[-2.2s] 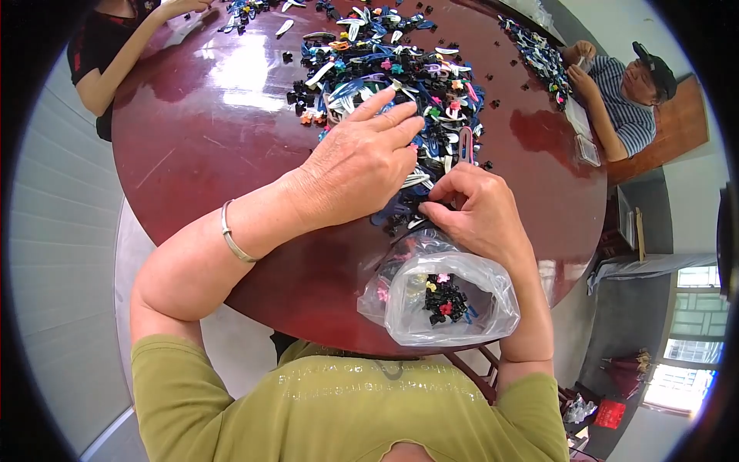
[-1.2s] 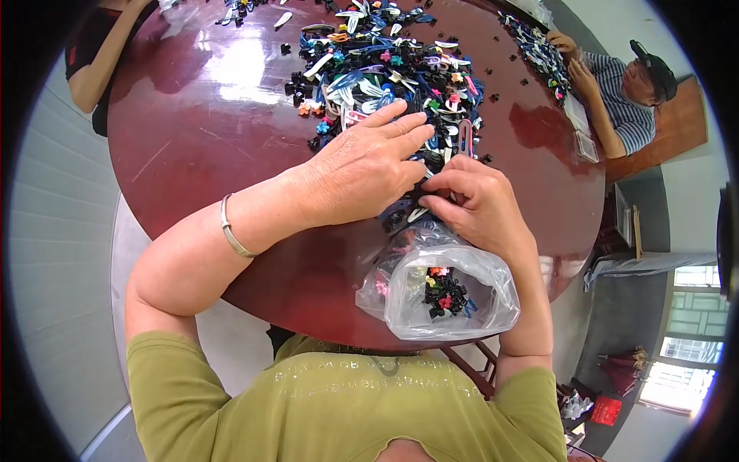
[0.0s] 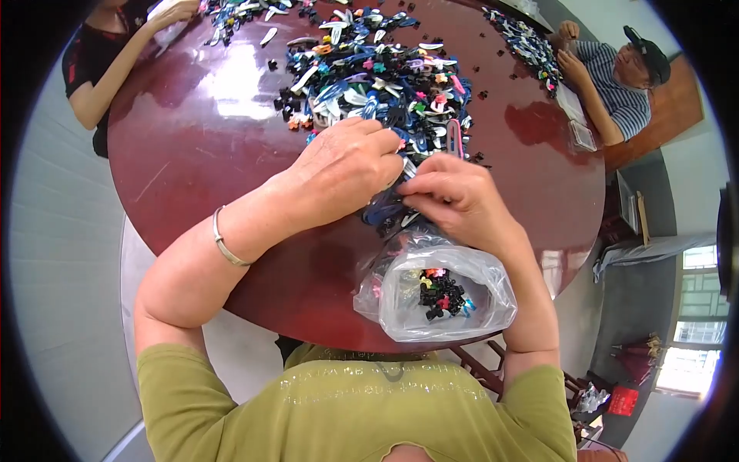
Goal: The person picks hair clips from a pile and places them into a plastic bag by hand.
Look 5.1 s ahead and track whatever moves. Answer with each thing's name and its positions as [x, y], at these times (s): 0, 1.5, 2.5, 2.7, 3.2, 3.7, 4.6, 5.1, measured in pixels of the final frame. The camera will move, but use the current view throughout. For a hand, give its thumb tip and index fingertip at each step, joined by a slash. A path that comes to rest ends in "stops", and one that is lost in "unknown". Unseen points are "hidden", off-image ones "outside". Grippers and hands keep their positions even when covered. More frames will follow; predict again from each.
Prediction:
left hand: [381, 174]/[385, 169] [373, 161]/[388, 146] [391, 162]/[400, 152] [388, 174]/[400, 163] [371, 171]/[371, 169] [375, 172]/[387, 165] [362, 178]/[374, 161] [362, 184]/[376, 166]
right hand: [410, 203]/[406, 190] [403, 233]/[390, 204] [475, 270]/[473, 244] [448, 198]/[444, 185] [412, 199]/[410, 183] [420, 186]/[421, 171] [416, 209]/[411, 198] [425, 194]/[428, 188]

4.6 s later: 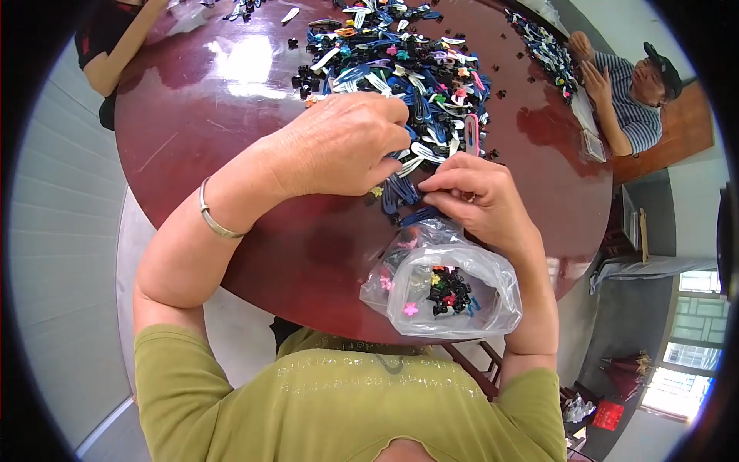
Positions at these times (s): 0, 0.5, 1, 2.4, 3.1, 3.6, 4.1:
left hand: [379, 162]/[393, 146] [378, 169]/[394, 151] [390, 150]/[392, 140] [393, 147]/[398, 139] [352, 111]/[345, 106] [396, 112]/[398, 107] [375, 129]/[375, 124]
right hand: [432, 199]/[428, 187] [442, 184]/[445, 178] [451, 165]/[449, 161] [449, 165]/[450, 149] [416, 186]/[409, 164] [410, 195]/[408, 177] [410, 192]/[411, 179]

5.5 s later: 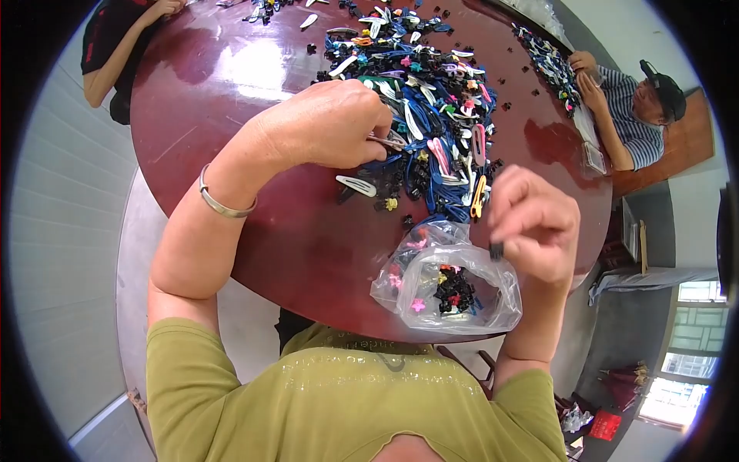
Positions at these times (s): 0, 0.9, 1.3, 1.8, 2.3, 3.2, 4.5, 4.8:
yellow flower claw clip: [391, 203] [391, 203] [391, 203] [390, 211] [492, 233] [428, 300] stops
left hand: [370, 154]/[369, 136] [380, 165]/[385, 145] [403, 177]/[408, 169] [374, 163]/[370, 156] [367, 189]/[373, 165] [380, 167]/[378, 170] [387, 180]/[394, 176] [387, 177]/[393, 171]
right hand: [497, 247]/[497, 238] [439, 210]/[443, 196] [486, 254]/[492, 230] [404, 223]/[402, 209] [486, 238]/[494, 224] [420, 204]/[419, 198] [427, 194]/[427, 186] [428, 195]/[432, 187]

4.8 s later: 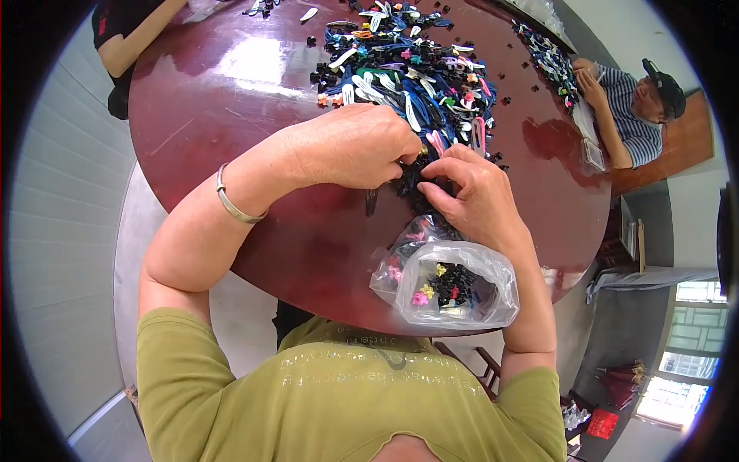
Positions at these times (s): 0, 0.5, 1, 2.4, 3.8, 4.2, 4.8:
left hand: [387, 168]/[393, 161] [388, 162]/[391, 157] [389, 155]/[393, 149] [401, 153]/[405, 155] [403, 164]/[406, 153] [403, 159]/[395, 155] [408, 151]/[411, 146]
right hand: [428, 186]/[431, 179] [427, 191]/[431, 179] [426, 176]/[429, 164] [503, 275]/[498, 258] [435, 190]/[441, 180] [448, 176]/[452, 168] [460, 195]/[462, 182]

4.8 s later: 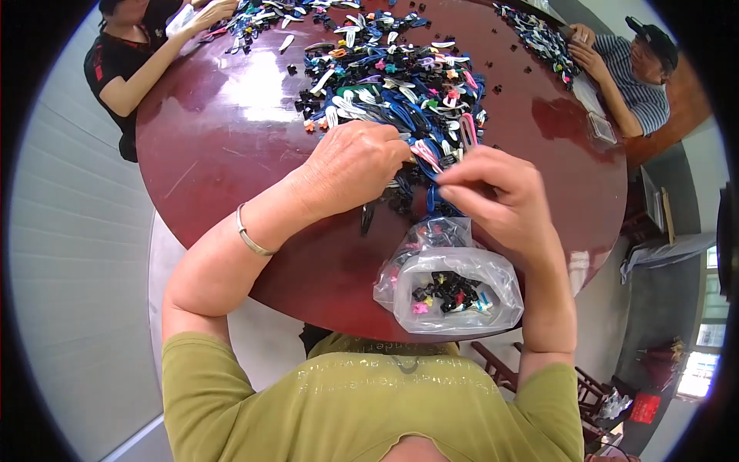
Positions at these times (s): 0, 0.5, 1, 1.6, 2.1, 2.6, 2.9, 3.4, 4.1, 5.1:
left hand: [395, 162]/[397, 156] [390, 164]/[392, 157] [382, 194]/[388, 184] [385, 190]/[390, 184] [381, 210]/[386, 185] [383, 200]/[386, 183] [392, 199]/[394, 183] [380, 173]/[378, 168] [383, 172]/[380, 169] [372, 146]/[362, 135]
right hand: [445, 199]/[444, 186] [423, 183]/[425, 182] [415, 201]/[416, 192] [422, 210]/[424, 199] [428, 211]/[436, 199] [459, 209]/[461, 199] [471, 262]/[473, 248] [424, 200]/[420, 188] [428, 193]/[423, 185] [439, 200]/[432, 186]

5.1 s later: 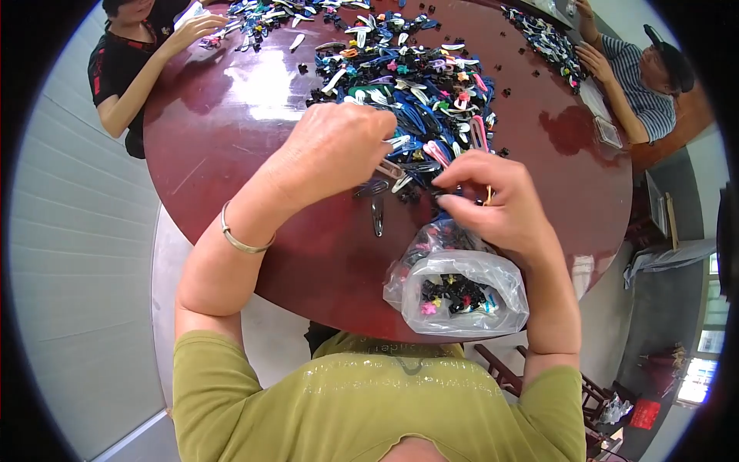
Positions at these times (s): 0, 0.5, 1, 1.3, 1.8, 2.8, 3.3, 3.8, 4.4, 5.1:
beige rectangular hair clip: [389, 169] [389, 169] [389, 169] [389, 169] [400, 156] [400, 166] hidden hidden hidden [399, 174]
left hand: [383, 146]/[374, 135] [386, 157]/[387, 149] [381, 159]/[370, 147] [360, 155]/[339, 137] [394, 137]/[391, 124] [391, 167]/[366, 160] [386, 184]/[388, 176] [401, 166]/[387, 161] [398, 165]/[394, 158] [389, 158]/[386, 152]
right hand: [450, 201]/[443, 187] [453, 191]/[450, 182] [455, 197]/[453, 178] [441, 210]/[447, 190] [435, 163]/[440, 152] [465, 180]/[462, 164] [476, 224]/[474, 206] [439, 207]/[442, 197] [481, 227]/[475, 215] [432, 197]/[431, 183]

